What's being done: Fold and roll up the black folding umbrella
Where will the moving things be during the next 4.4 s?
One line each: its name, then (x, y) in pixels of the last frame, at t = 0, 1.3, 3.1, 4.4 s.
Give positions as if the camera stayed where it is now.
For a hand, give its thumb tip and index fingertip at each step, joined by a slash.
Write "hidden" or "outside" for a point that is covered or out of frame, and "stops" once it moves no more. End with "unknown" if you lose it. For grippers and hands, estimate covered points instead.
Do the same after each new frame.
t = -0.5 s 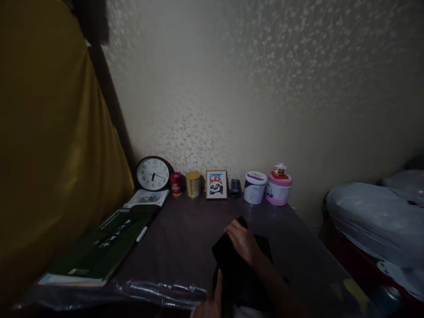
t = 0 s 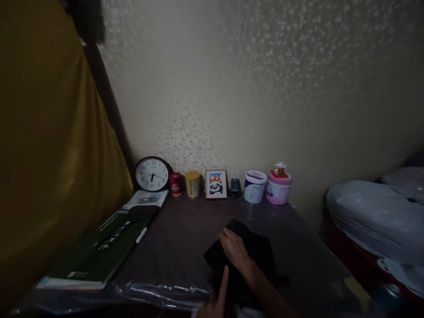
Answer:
black folding umbrella: (240, 263) (241, 266) (228, 256) (227, 256)

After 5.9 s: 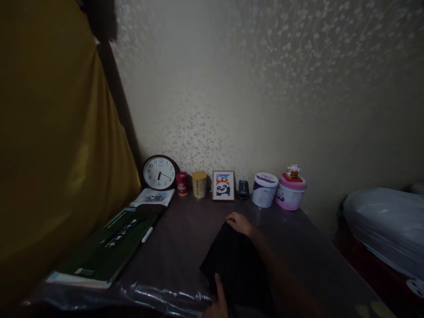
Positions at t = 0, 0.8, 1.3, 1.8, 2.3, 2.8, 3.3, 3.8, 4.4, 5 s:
left hand: (217, 308)/(216, 277) (216, 307)/(217, 278) (216, 307)/(216, 278) (215, 306)/(217, 279) (215, 307)/(217, 279) (222, 309)/(214, 277) (227, 307)/(216, 276) (232, 305)/(219, 278) (232, 305)/(219, 281) (240, 294)/(242, 275)
right hand: (229, 221)/(224, 221) (229, 225)/(223, 226) (230, 221)/(225, 222) (227, 220)/(225, 221) (225, 218)/(224, 221) (241, 222)/(239, 218) (266, 252)/(262, 252) (266, 251)/(262, 255) (229, 236)/(232, 228) (218, 246)/(216, 239)

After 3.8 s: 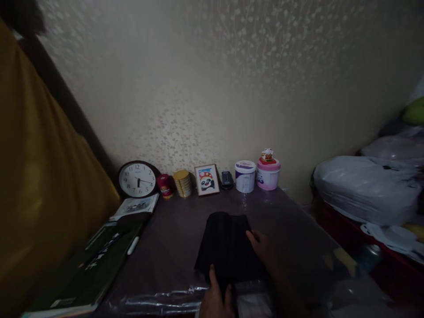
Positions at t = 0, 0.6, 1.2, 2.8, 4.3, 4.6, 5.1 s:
black folding umbrella: (227, 248) (223, 248) (221, 245) (224, 247) (224, 247) (224, 246) (217, 247)
left hand: (223, 286)/(210, 266) (224, 286)/(211, 269) (229, 275)/(229, 257) (220, 271)/(217, 252) (215, 269)/(212, 254) stops
right hand: (248, 231)/(246, 236) (213, 226)/(217, 218) (204, 238)/(203, 232) unknown

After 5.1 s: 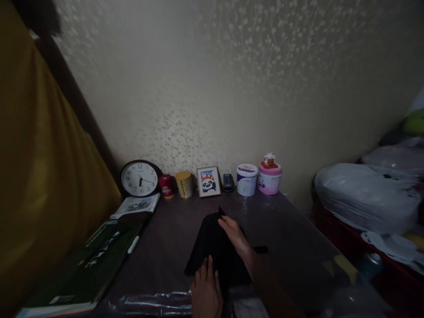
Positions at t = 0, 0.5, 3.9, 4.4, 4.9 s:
black folding umbrella: (218, 249) (217, 249) (226, 253) stops
left hand: (213, 273)/(211, 259) (215, 279)/(205, 265) unknown
right hand: (220, 220)/(216, 217) (208, 226)/(209, 222) (250, 254)/(248, 258) (240, 235)/(241, 239) (207, 232)/(210, 223)

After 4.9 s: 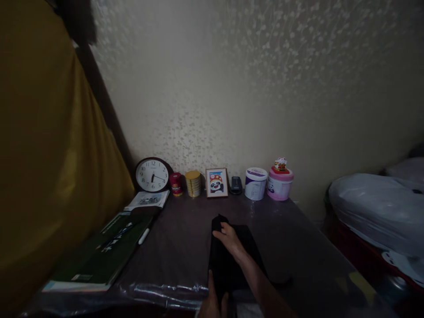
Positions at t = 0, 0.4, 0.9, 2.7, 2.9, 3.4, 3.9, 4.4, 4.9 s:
black folding umbrella: (231, 256) (230, 256) (228, 256) (226, 254) (226, 254) (224, 253) stops
left hand: (221, 291)/(208, 273) (219, 294)/(207, 274) (223, 297)/(214, 260) (220, 292)/(208, 264) (220, 293)/(208, 264) (221, 293)/(207, 264) (219, 294)/(208, 266) (218, 294)/(203, 271) (218, 296)/(207, 266)
right hand: (214, 232)/(216, 223) (209, 239)/(213, 228) (206, 238)/(204, 237) (244, 230)/(247, 239) (243, 230)/(248, 239) (224, 220)/(224, 226) unknown

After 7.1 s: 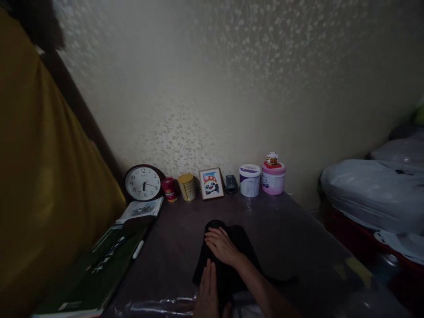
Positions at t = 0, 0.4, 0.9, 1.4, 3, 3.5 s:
right hand: (209, 243)/(203, 244) (238, 224)/(234, 220) (243, 230)/(241, 234) (242, 240)/(237, 239) unknown

